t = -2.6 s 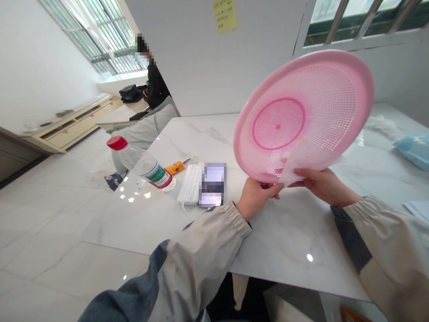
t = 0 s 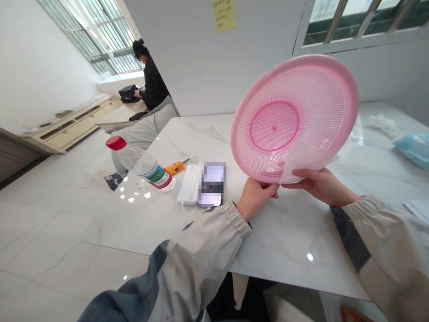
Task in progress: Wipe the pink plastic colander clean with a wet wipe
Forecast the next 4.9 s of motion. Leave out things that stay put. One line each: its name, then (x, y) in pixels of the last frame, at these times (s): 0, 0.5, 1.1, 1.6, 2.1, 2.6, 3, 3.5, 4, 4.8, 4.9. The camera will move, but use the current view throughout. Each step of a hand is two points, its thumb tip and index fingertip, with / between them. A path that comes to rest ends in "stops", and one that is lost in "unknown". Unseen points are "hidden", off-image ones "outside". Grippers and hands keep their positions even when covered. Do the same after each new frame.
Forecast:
pink plastic colander: (292, 120) (295, 118) (297, 118) (299, 118) (297, 118) (297, 118) (297, 118) (297, 118) (297, 118) (301, 114) (309, 114)
right hand: (291, 170)/(285, 163) (291, 169)/(287, 164) (291, 168)/(287, 163) (290, 169)/(287, 163) (291, 169)/(286, 164) (290, 169)/(286, 164) (290, 169)/(286, 164) (290, 169)/(286, 164) (290, 169)/(285, 164) (294, 163)/(292, 162) (296, 161)/(296, 159)

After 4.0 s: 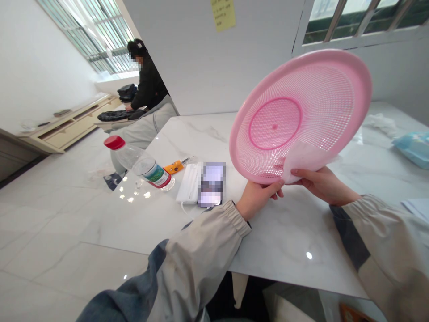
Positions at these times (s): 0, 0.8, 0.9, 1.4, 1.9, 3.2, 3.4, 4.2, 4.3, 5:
pink plastic colander: (296, 117) (300, 113) (309, 113) (312, 115) (304, 115) (305, 116) (308, 114) (302, 112) (302, 112) (297, 115)
left hand: (290, 180)/(281, 194) (282, 176)/(277, 190) (280, 177)/(275, 190) (279, 177)/(275, 191) (277, 177)/(275, 192) (277, 177)/(274, 191) (279, 177)/(275, 191) (282, 176)/(278, 190) stops
right hand: (290, 168)/(285, 163) (293, 162)/(292, 161) (296, 160)/(296, 158) (296, 159)/(298, 156) (294, 161)/(295, 158) (293, 164)/(292, 159) (291, 165)/(290, 160) (287, 173)/(278, 174) stops

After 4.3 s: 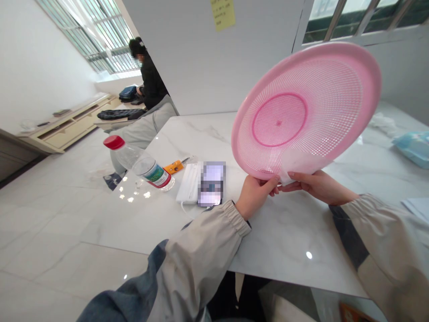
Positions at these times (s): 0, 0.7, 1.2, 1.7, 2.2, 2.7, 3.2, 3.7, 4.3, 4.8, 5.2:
pink plastic colander: (302, 112) (296, 114) (298, 113) (297, 113) (290, 117) (303, 110) (322, 116) (327, 117) (333, 124) (328, 121) (328, 121)
left hand: (282, 175)/(278, 190) (283, 175)/(278, 189) (282, 175)/(278, 189) (282, 175)/(278, 189) (281, 174)/(276, 190) (283, 173)/(277, 187) (277, 169)/(275, 193) (275, 168)/(273, 191) (275, 167)/(274, 190) (270, 171)/(272, 191) (273, 169)/(272, 192)
right hand: (286, 173)/(277, 174) (286, 173)/(277, 174) (287, 173)/(278, 174) (287, 173)/(278, 175) (285, 173)/(277, 173) (285, 172)/(278, 172) (301, 155)/(306, 148) (297, 156)/(294, 151) (297, 157)/(292, 151) (304, 151)/(305, 145) (291, 162)/(283, 154)

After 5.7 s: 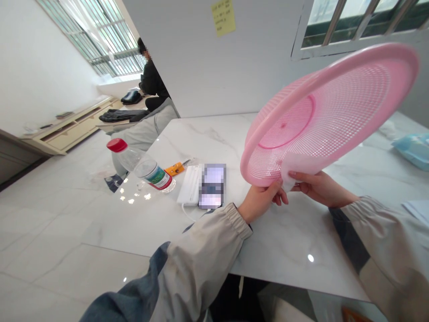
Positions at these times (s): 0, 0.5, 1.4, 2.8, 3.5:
pink plastic colander: (320, 115) (310, 120) (311, 125) (296, 127) (321, 132)
white wet wipe: (296, 168) (297, 170) (301, 170) (287, 174) (261, 186)
left hand: (285, 177)/(285, 201) (285, 180)/(286, 202) (292, 191)/(289, 196) (299, 185)/(297, 201) (279, 179)/(283, 185)
right hand: (288, 172)/(281, 171) (294, 164)/(286, 164) (305, 154)/(301, 147) (297, 157)/(291, 147) (312, 151)/(314, 149)

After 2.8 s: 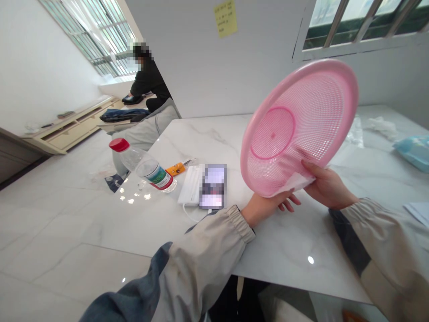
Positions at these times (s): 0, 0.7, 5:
pink plastic colander: (298, 129) (322, 134) hidden
white wet wipe: (288, 175) (263, 187) hidden
left hand: (300, 186)/(298, 202) (280, 180)/(284, 186) unknown
right hand: (298, 159)/(292, 149) (313, 153)/(315, 150) unknown

